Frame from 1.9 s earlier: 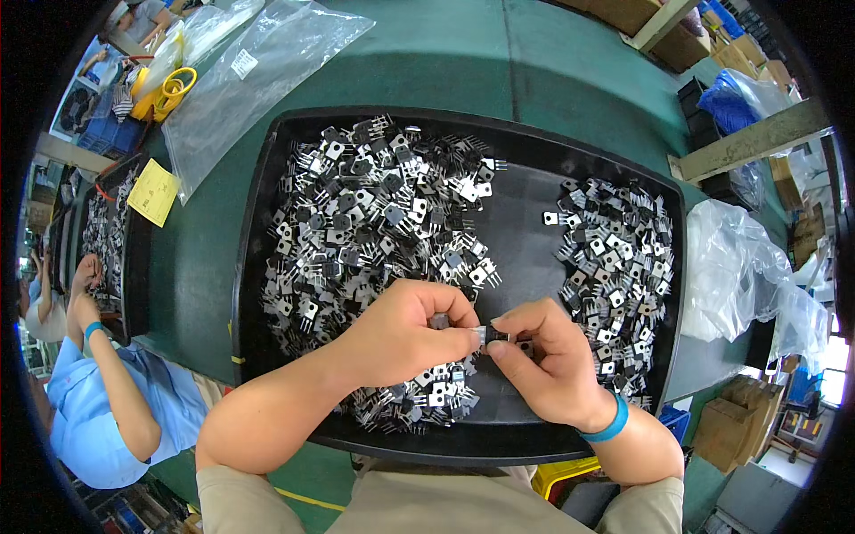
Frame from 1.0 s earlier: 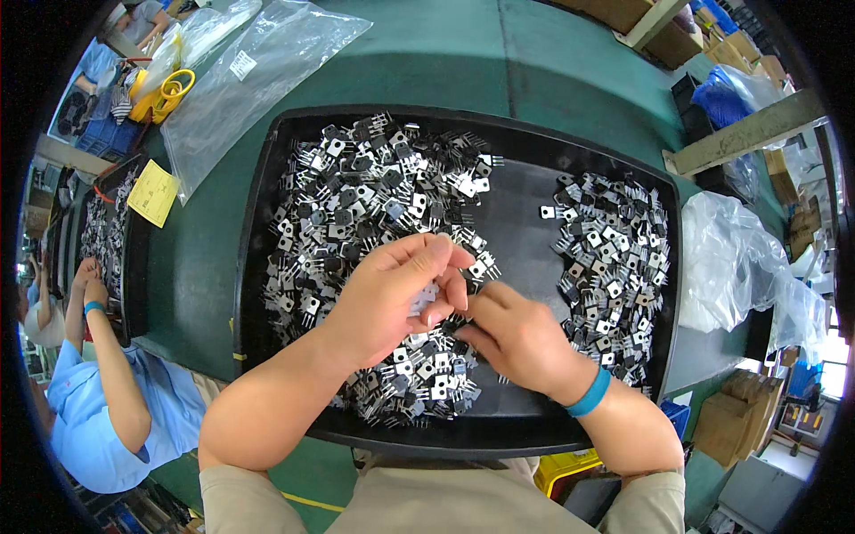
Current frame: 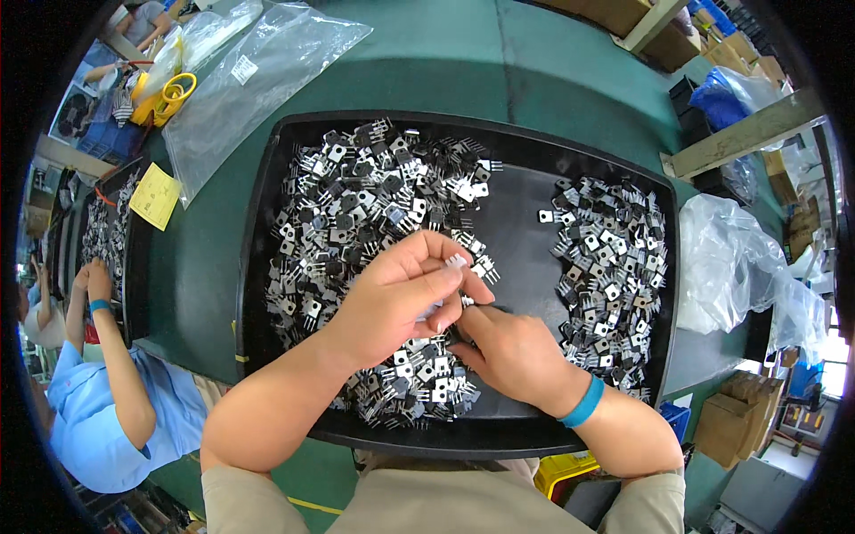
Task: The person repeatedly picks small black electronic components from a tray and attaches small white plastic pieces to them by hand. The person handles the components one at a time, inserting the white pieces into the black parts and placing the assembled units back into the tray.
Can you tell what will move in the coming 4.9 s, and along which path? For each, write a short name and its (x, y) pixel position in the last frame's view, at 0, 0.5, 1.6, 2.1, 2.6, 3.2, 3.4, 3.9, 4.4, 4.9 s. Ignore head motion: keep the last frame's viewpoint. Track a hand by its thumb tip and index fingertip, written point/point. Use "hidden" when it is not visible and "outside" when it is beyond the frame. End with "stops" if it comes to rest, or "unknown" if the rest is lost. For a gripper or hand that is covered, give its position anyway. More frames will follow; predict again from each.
handful of small white plastic pieces: (452, 267) (471, 286) (480, 306) (476, 325) (429, 290) (433, 302) (433, 318) (469, 287) (477, 306) (477, 315)
handful of assembled black components: (525, 337) (541, 315) (535, 331) (528, 335) (535, 324) (542, 312) (544, 308) (548, 309) (546, 331) hidden
black three-pin component: (468, 302) (508, 301) (505, 312) (495, 325) hidden hidden hidden hidden hidden hidden
black three-pin component: hidden hidden hidden hidden hidden hidden (520, 302) (525, 298) (509, 310) (487, 323)
left hand: (453, 273)/(468, 259) (462, 284)/(476, 285) (476, 300)/(479, 313) (476, 325)/(475, 330) (443, 284)/(461, 262) (450, 274)/(478, 271) (460, 280)/(480, 280) (468, 296)/(490, 293) (475, 313)/(492, 310) (477, 326)/(480, 334)
right hand: (460, 350)/(470, 330) (499, 315)/(515, 308) (503, 326)/(509, 302) (495, 339)/(493, 313) (495, 314)/(491, 296) (492, 332)/(506, 318) (509, 309)/(518, 297) (516, 314)/(522, 273) (522, 321)/(513, 302) (512, 328)/(498, 315)

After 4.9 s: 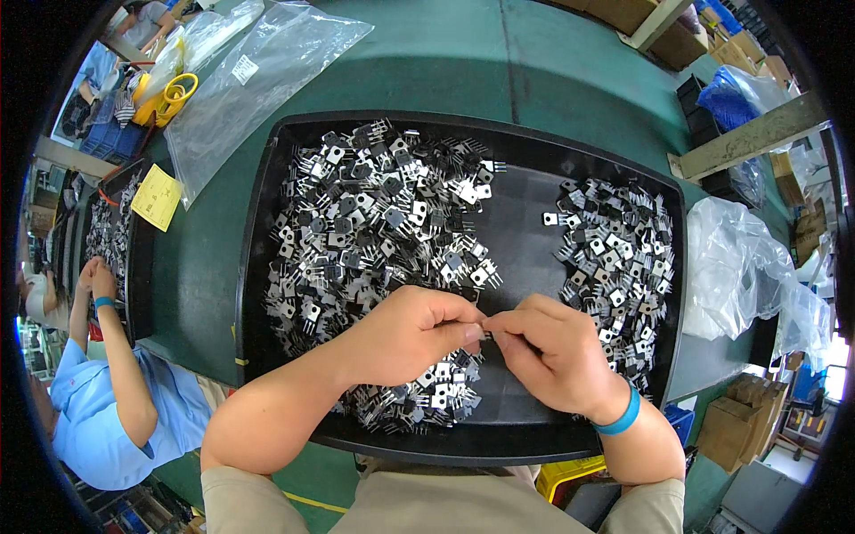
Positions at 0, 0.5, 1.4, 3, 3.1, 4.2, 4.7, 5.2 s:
handful of small white plastic pieces: (478, 321) (477, 330) (454, 277) (478, 318) (479, 312) (434, 299) (447, 301) (459, 302)
handful of assembled black components: hidden hidden hidden hidden (540, 323) (533, 320) (531, 318) (534, 340)
black three-pin component: hidden hidden hidden hidden hidden (480, 311) (501, 316) (506, 332)
left hand: (477, 332)/(480, 340) (477, 335)/(474, 335) (455, 280)/(466, 270) (472, 319)/(472, 312) (472, 317)/(473, 314) (445, 293)/(465, 277) (459, 287)/(478, 289) (468, 307)/(490, 294)
right hand: (513, 335)/(498, 322) (503, 326)/(500, 311) (482, 315)/(497, 310) (509, 331)/(493, 309) (517, 321)/(504, 301) (500, 312)/(501, 298) (508, 324)/(514, 307) (512, 339)/(492, 313)

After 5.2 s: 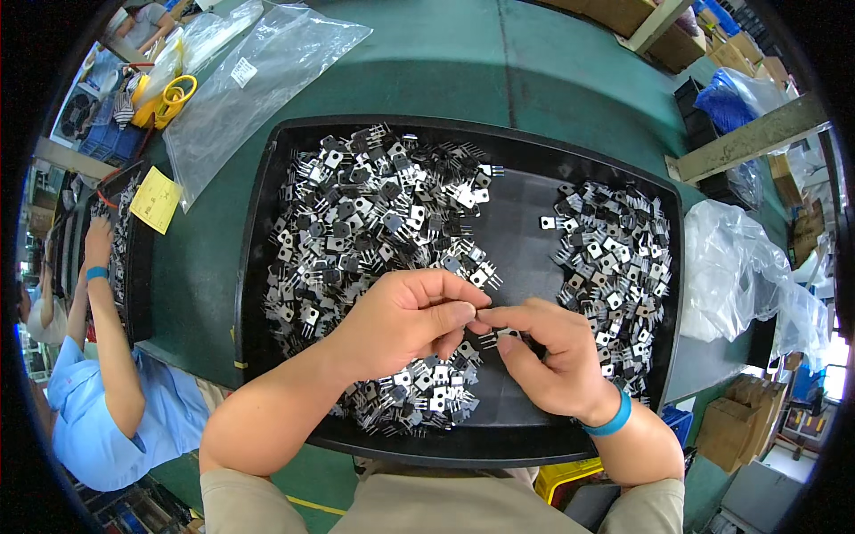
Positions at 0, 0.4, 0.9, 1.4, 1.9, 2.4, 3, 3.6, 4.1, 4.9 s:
handful of small white plastic pieces: (457, 306) (466, 307) (478, 307) (482, 323) (477, 333) (417, 310) (439, 290) (461, 307) (478, 320) (476, 335)
handful of assembled black components: (532, 343) (526, 346) (554, 338) (535, 341) (528, 340) (520, 333) (531, 336) (542, 338) (538, 341) (527, 332)
black three-pin component: (504, 335) (502, 334) (523, 323) (504, 325) (494, 333) hidden hidden hidden hidden hidden
black three-pin component: hidden hidden hidden hidden hidden hidden hidden (509, 328) (504, 332) (491, 335)
left hand: (466, 310)/(488, 297) (467, 305)/(485, 294) (475, 312)/(482, 317) (477, 327)/(484, 330) (474, 337)/(474, 339) (445, 279)/(456, 279) (451, 288)/(468, 276) (462, 302)/(478, 303) (471, 314)/(484, 318) (474, 342)/(470, 345)
right hand: (509, 342)/(490, 317) (505, 342)/(485, 311) (521, 334)/(530, 315) (507, 337)/(512, 322) (494, 338)/(499, 327) (489, 342)/(483, 335) (454, 396)/(443, 382) (508, 342)/(515, 321) (503, 344)/(508, 326) (500, 334)/(493, 320)

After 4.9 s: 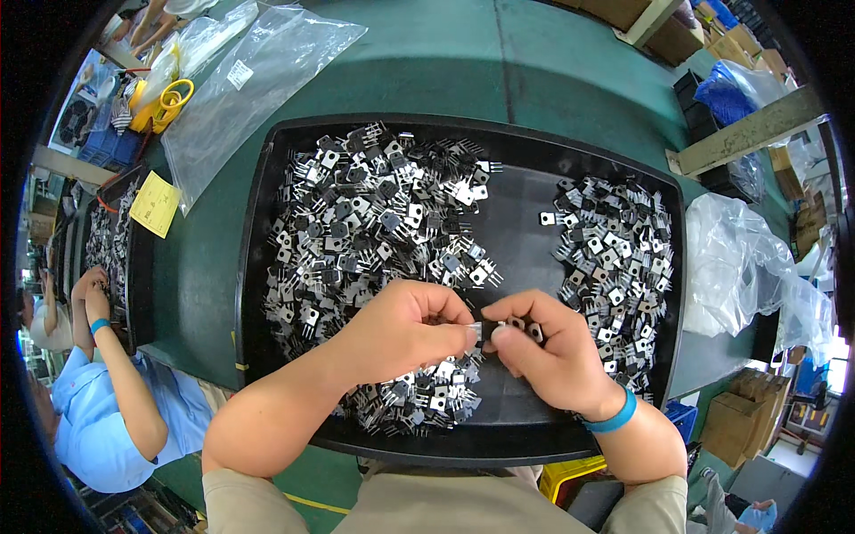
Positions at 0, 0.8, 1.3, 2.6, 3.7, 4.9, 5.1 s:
handful of small white plastic pieces: (476, 334) (463, 303) (455, 283) (480, 320) (425, 329) (444, 315) (447, 312)
handful of assembled black components: (528, 330) (532, 316) (534, 307) (544, 332) (559, 294) (631, 290) (615, 306)
black three-pin component: hidden (506, 269) (509, 299) (501, 326) hidden hidden hidden
black three-pin component: hidden hidden hidden hidden hidden (608, 278) (583, 294)
left hand: (474, 340)/(470, 343) (446, 273)/(464, 255) (455, 284)/(471, 275) (470, 317)/(475, 320) (458, 291)/(464, 316) (461, 307)/(475, 291) (457, 320)/(476, 299)
right hand: (500, 332)/(493, 319) (515, 283)/(507, 257) (513, 309)/(513, 287) (512, 335)/(511, 320) (522, 295)/(516, 292) (589, 285)/(595, 269) (572, 301)/(576, 279)

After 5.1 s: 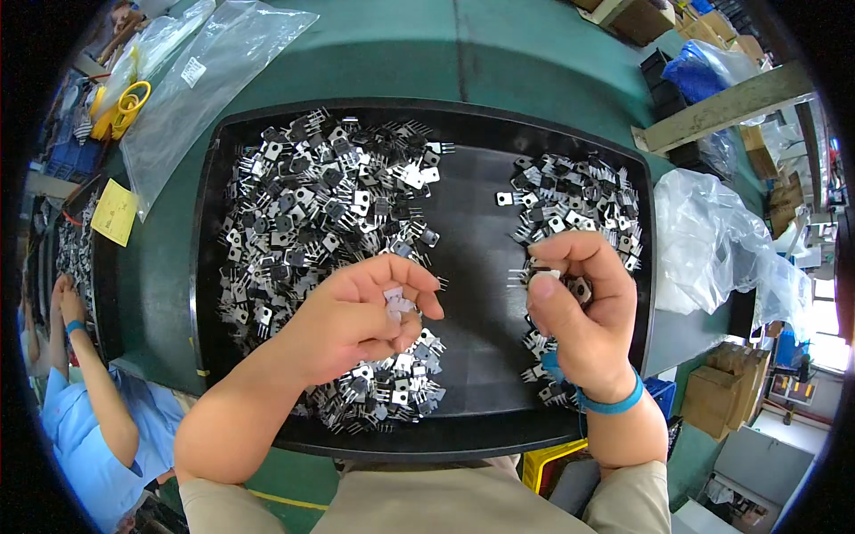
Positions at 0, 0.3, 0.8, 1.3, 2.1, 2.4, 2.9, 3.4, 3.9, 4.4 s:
handful of small white plastic pieces: (397, 303) (408, 308) (416, 311) (428, 321) (433, 333) (416, 313) (399, 319) (394, 318) hidden hidden
handful of assembled black components: (577, 288) (525, 319) (516, 326) (499, 338) (494, 340) (513, 325) (490, 332) (493, 309) (490, 315) (490, 307)
black three-pin component: (541, 276) (489, 310) (482, 314) (465, 323) (451, 335) (474, 321) (454, 327) (451, 325) (452, 328) hidden
left hand: (407, 311)/(427, 288) (416, 313)/(440, 299) (423, 310)/(449, 293) (433, 322)/(455, 294) (435, 342)/(459, 315) (429, 322)/(443, 324) (434, 338)/(432, 340) (432, 336)/(431, 337) (424, 335)/(427, 342) (416, 312)/(421, 316)
right hand: (529, 285)/(533, 261) (488, 317)/(486, 293) (484, 320)/(478, 301) (461, 338)/(462, 319) (461, 342)/(451, 329) (476, 326)/(469, 312) (460, 331)/(452, 318) (458, 311)/(455, 311) (456, 313)/(455, 312) (450, 322)/(453, 314)

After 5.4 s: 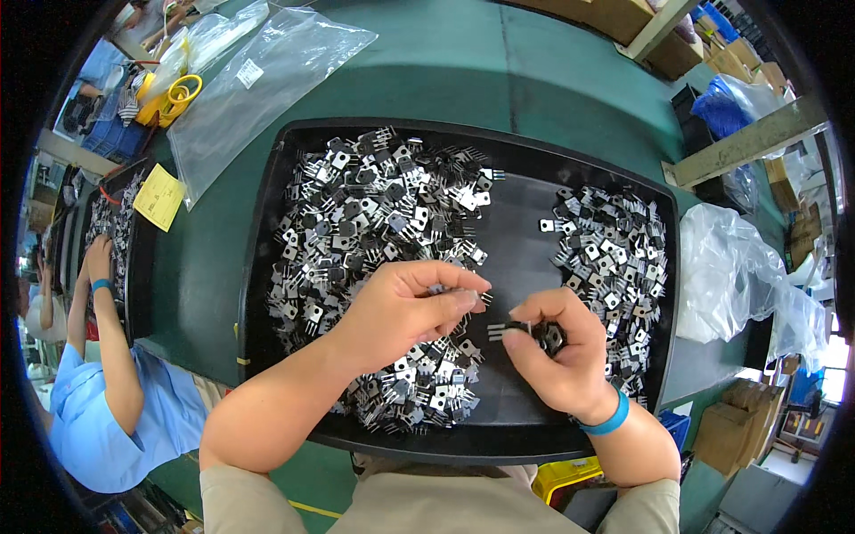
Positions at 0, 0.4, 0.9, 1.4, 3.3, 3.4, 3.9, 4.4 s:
handful of small white plastic pieces: (436, 290) (445, 312) (444, 318) (440, 316) (449, 325) stops
black three-pin component: (516, 330) (511, 318) (503, 321) (495, 324) hidden hidden hidden hidden
left hand: (469, 301)/(484, 289) (477, 327)/(484, 318) (474, 330)/(476, 321) (475, 333)/(473, 336) (481, 340)/(486, 334) (482, 341)/(485, 336) (483, 340)/(482, 336) (480, 337)/(481, 330)
right hand: (510, 336)/(521, 322) (516, 328)/(513, 310) (505, 333)/(494, 316) (500, 327)/(498, 311) (510, 333)/(505, 310) (509, 331)/(502, 311) (508, 330)/(501, 311) (510, 326)/(508, 305)

